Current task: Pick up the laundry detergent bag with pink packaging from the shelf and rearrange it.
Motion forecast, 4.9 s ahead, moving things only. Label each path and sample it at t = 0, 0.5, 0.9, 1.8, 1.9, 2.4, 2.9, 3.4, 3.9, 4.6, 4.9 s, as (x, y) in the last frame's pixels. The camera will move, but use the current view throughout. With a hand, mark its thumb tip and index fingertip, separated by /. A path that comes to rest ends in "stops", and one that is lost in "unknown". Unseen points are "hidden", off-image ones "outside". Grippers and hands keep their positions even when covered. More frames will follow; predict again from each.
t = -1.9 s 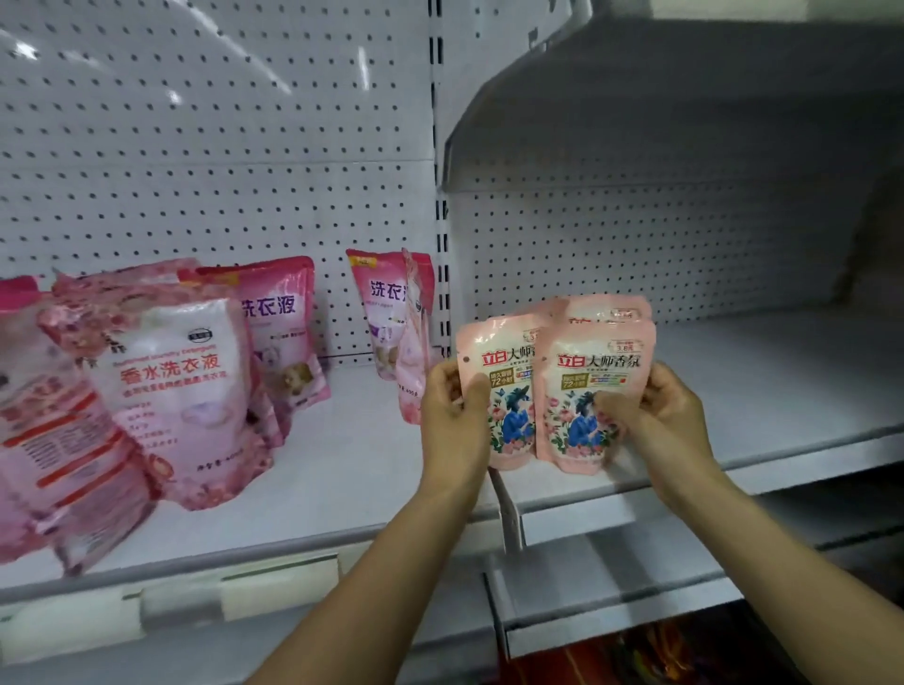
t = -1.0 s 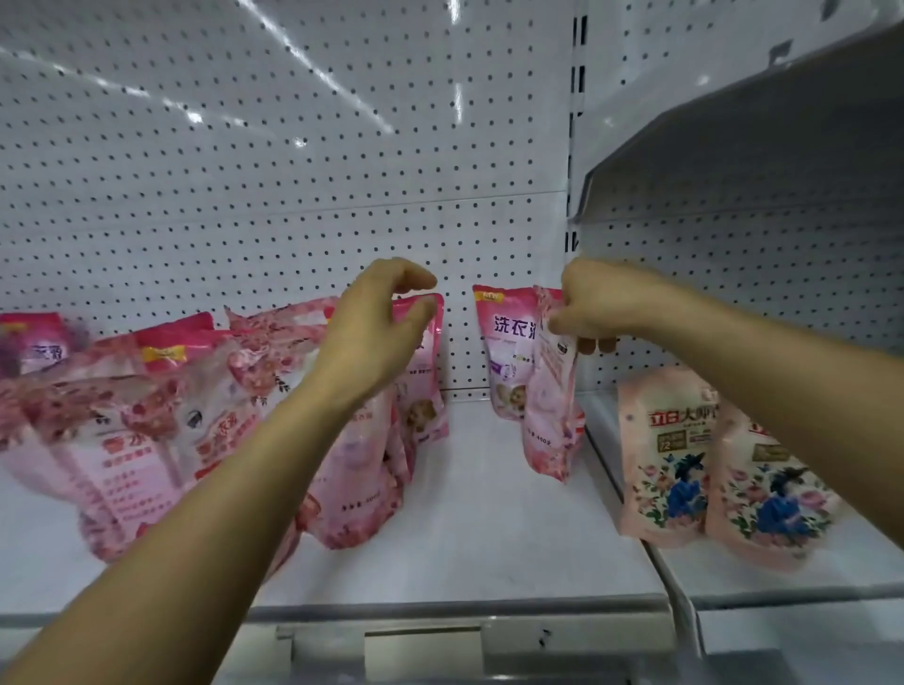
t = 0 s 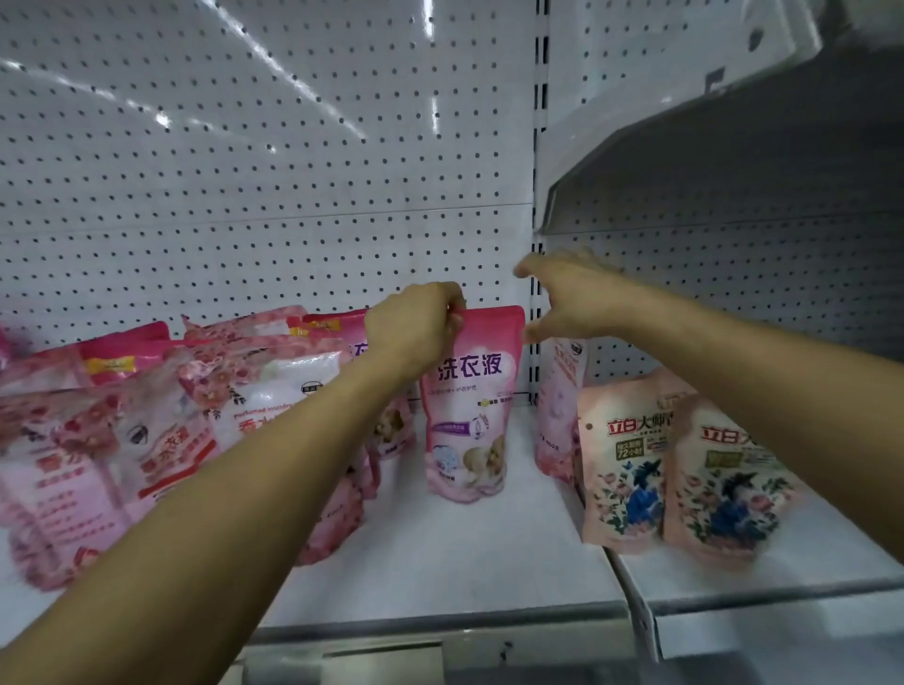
hot pink detergent pouch with baby picture: (470, 403) (434, 454) (298, 478) (283, 490) (297, 500) (324, 622) outside hidden outside outside outside
hot pink detergent pouch with baby picture: (370, 370) (370, 370) (370, 370) (427, 406) (450, 419) (447, 456) (381, 667) outside outside outside outside
left hand: (449, 309)/(460, 313) (443, 475)/(418, 441) (325, 514)/(300, 502) (312, 517)/(282, 496) (328, 529)/(296, 505) (359, 636)/(299, 602) outside unknown
right hand: (525, 339)/(523, 286) (423, 335)/(436, 345) (430, 298)/(419, 335) (437, 399)/(455, 431) (464, 414)/(489, 451) (464, 492)/(463, 429) outside/(388, 613) outside outside outside outside

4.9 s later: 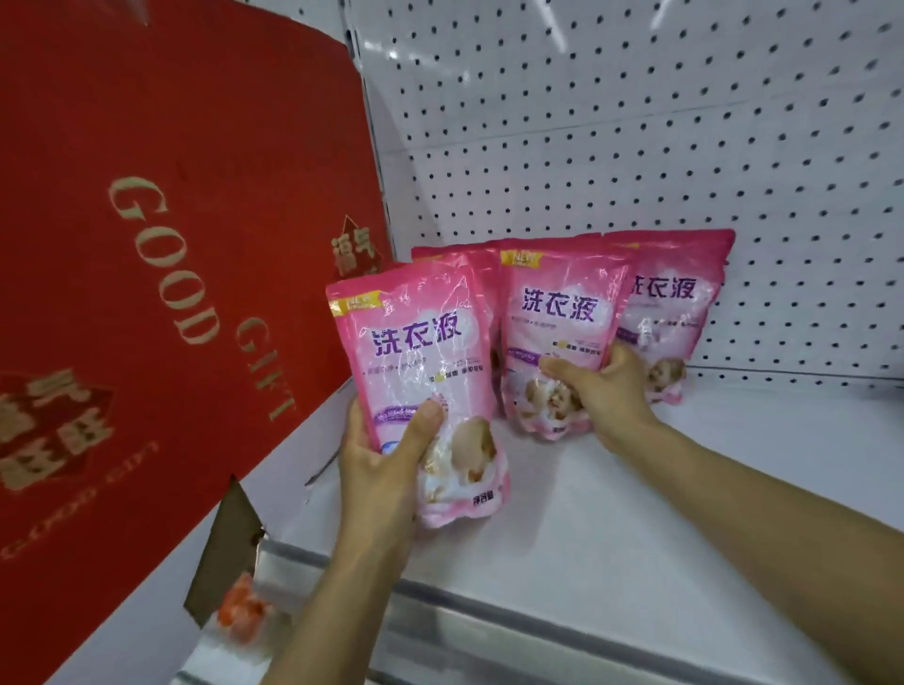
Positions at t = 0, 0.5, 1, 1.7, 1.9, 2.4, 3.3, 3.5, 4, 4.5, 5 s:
hot pink detergent pouch with baby picture: (427, 388) (470, 366) (669, 381) (660, 348) stops
hot pink detergent pouch with baby picture: hidden hidden hidden outside outside outside (756, 425) (590, 391) (456, 372) (441, 366) (441, 366)
left hand: (441, 410)/(406, 374) (482, 390)/(446, 349) (600, 323)/(567, 274) (613, 243)/(612, 209) (818, 265)/(839, 212) outside (735, 299)/(748, 307) (565, 291)/(584, 293) (416, 304)/(405, 282) (891, 334)/(903, 269) outside
right hand: (539, 363)/(564, 339) (554, 343)/(602, 309) (687, 351)/(686, 352) (705, 336)/(744, 304) (878, 365)/(881, 336) outside (747, 517)/(745, 472) (599, 466)/(599, 436) (448, 432)/(469, 392) outside unknown

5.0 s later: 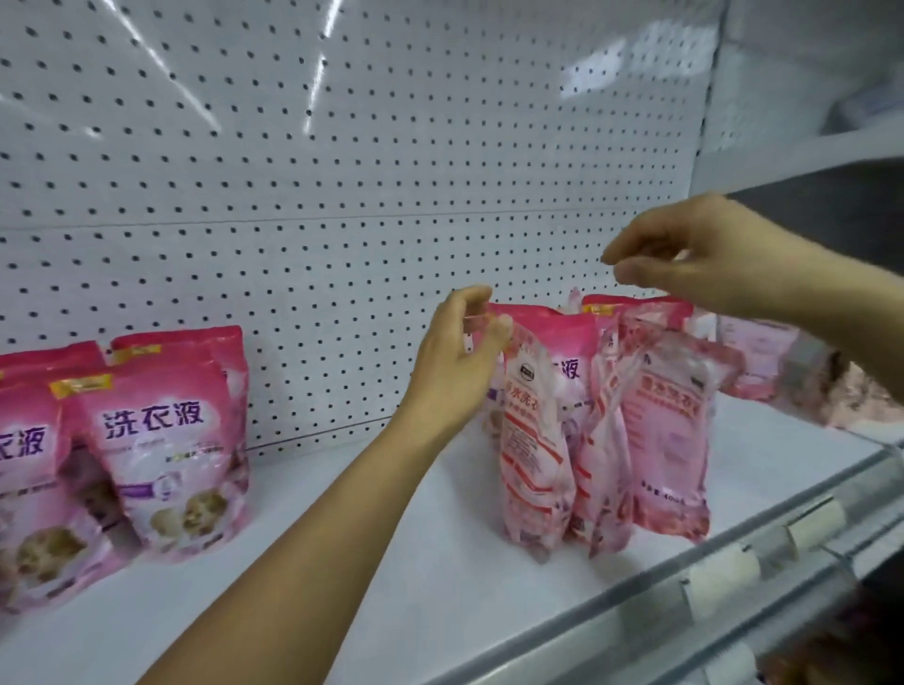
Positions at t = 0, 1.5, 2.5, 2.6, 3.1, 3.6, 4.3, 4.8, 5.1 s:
hot pink detergent pouch with baby picture: hidden hidden outside outside (28, 537) outside outside stops
hot pink detergent pouch with baby picture: (565, 360) hidden (131, 539) (133, 535) (171, 501) (164, 491) stops
pale pink floral detergent pouch: (534, 438) (534, 438) (534, 438) (534, 438) (534, 438) (534, 438) (542, 430) (505, 441) (470, 440)
pale pink floral detergent pouch: (605, 452) (605, 452) (605, 452) (605, 452) (605, 452) (605, 452) (605, 452) (592, 442) (556, 422)

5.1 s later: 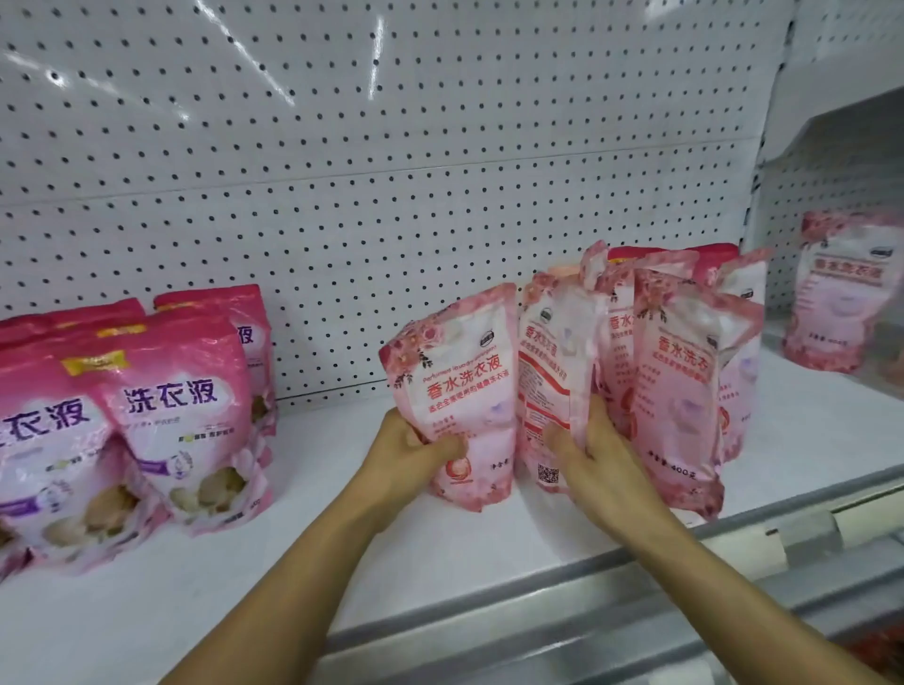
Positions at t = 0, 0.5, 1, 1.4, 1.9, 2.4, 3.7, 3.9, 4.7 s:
pale pink floral detergent pouch: (462, 395) (410, 373) (389, 375) (397, 340) (401, 329) (412, 314) stops
pale pink floral detergent pouch: (555, 381) (473, 380) (463, 386) (491, 335) (478, 322) (496, 296) stops
pale pink floral detergent pouch: (685, 393) (685, 393) (685, 393) (685, 393) (685, 393) (685, 393) (760, 372) (751, 377) (651, 394)
pale pink floral detergent pouch: hidden (590, 325) (590, 325) (590, 325) (590, 325) (590, 325) (552, 392) (540, 384) (470, 399)
left hand: (460, 452)/(469, 409) (410, 419)/(415, 386) (422, 414)/(407, 385) (411, 371)/(401, 355) (410, 351)/(375, 340) (592, 339)/(572, 300) (530, 349)/(517, 338) (565, 355)/(547, 349) (508, 431)/(483, 396)
right hand: (547, 426)/(550, 388) (473, 446)/(483, 379) (461, 425)/(464, 411) (471, 363)/(487, 353) (465, 361)/(497, 321) (651, 326)/(639, 296) (746, 350)/(748, 331) (729, 363)/(735, 338) (623, 458)/(642, 396)

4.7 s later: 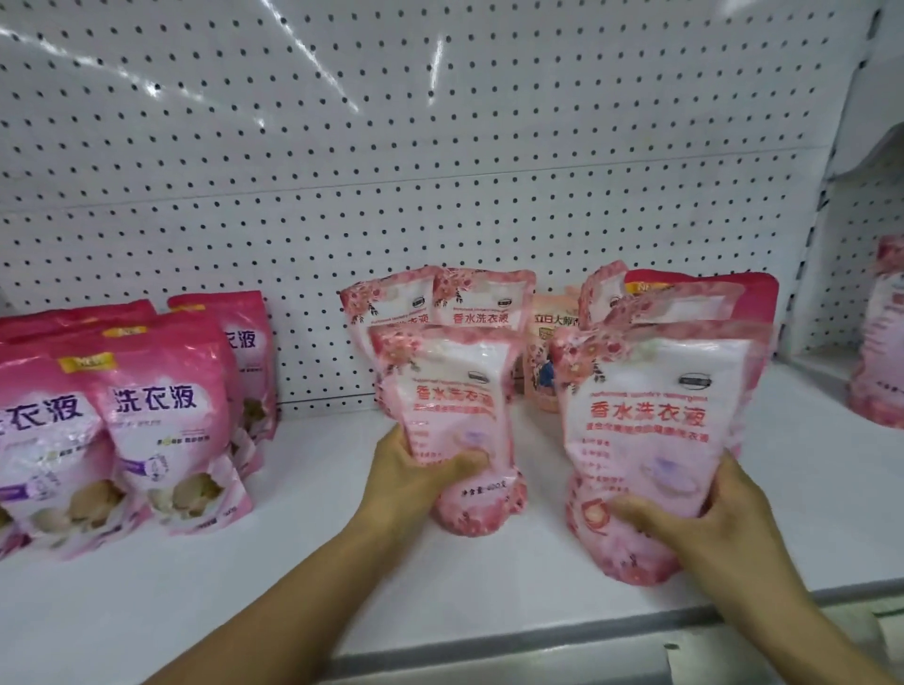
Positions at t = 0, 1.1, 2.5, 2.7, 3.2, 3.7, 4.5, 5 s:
hot pink detergent pouch with baby picture: (713, 299) (713, 299) (855, 375) outside (381, 535) outside outside (15, 530)
pale pink floral detergent pouch: (650, 445) (486, 360) stops
pale pink floral detergent pouch: (455, 427) (393, 365) stops
pale pink floral detergent pouch: (678, 305) (678, 305) (657, 390) (645, 394) stops
left hand: (485, 468)/(466, 426) (424, 398)/(378, 372) (636, 388)/(609, 378) (635, 392)/(585, 371) (225, 474)/(273, 462) outside (6, 577)/outside (35, 602)/outside
right hand: (607, 517)/(640, 445) (464, 406)/(518, 353) (900, 346)/(890, 380) outside (424, 502)/(425, 524) outside/(37, 542) outside/(34, 503) (169, 575)/(160, 552)

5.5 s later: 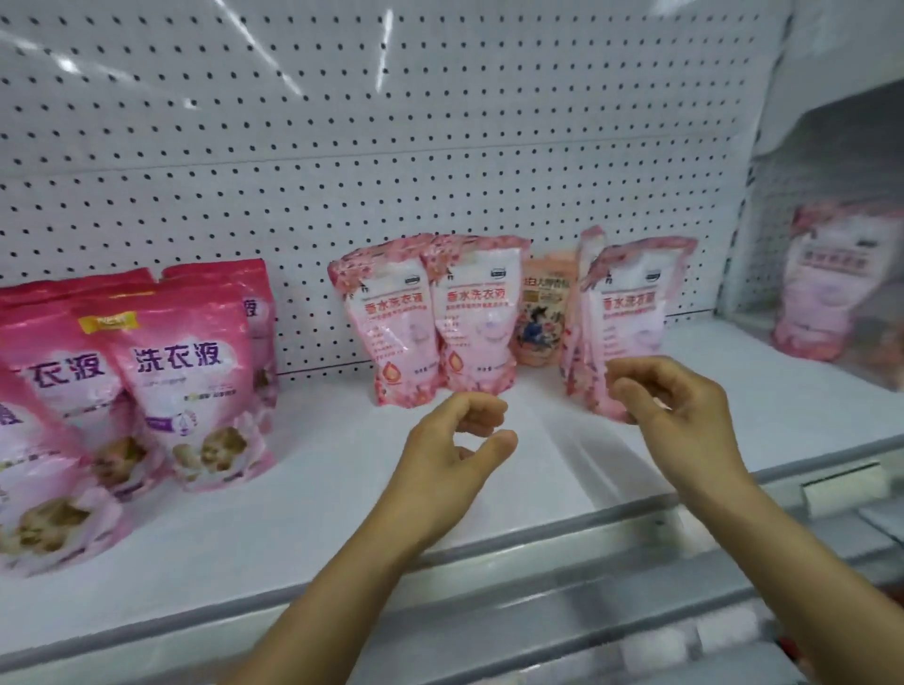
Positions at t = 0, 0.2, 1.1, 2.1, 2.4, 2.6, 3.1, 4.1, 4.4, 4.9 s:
pale pink floral detergent pouch: (833, 280) (833, 280) (833, 280) (833, 280) (833, 280) (833, 280) (833, 280) (833, 280) (826, 300) (812, 292)
pale pink floral detergent pouch: (631, 325) (631, 325) (414, 351) (392, 344) (393, 343) (390, 342) (396, 349) (396, 349) (396, 349) hidden
pale pink floral detergent pouch: (582, 311) (582, 311) (583, 313) (481, 332) (486, 332) (484, 333) (487, 325) stops
small peach pouch with blue figure: (541, 311) (541, 311) (541, 311) (541, 311) (541, 311) (541, 311) (541, 311) (635, 302) (646, 298) (625, 287)
small peach pouch with blue figure: hidden hidden (607, 286) (607, 286) (607, 286) (607, 286) (609, 300) (698, 296) stops
left hand: (510, 430)/(510, 410) (611, 372)/(586, 349) (383, 327)/(382, 331) (435, 385)/(376, 341) (438, 390)/(372, 344) (439, 382)/(345, 329) (635, 329)/(633, 286) (627, 269)/(631, 243) (627, 262)/(651, 237) (675, 299)/(683, 254)
right hand: (618, 385)/(607, 370) (693, 338)/(688, 318) (589, 302)/(587, 286) (474, 381)/(487, 342) (478, 387)/(495, 340) (487, 384)/(507, 344) (621, 275)/(610, 250) (707, 259)/(684, 246) (799, 226)/(803, 198) (822, 221)/(821, 223)

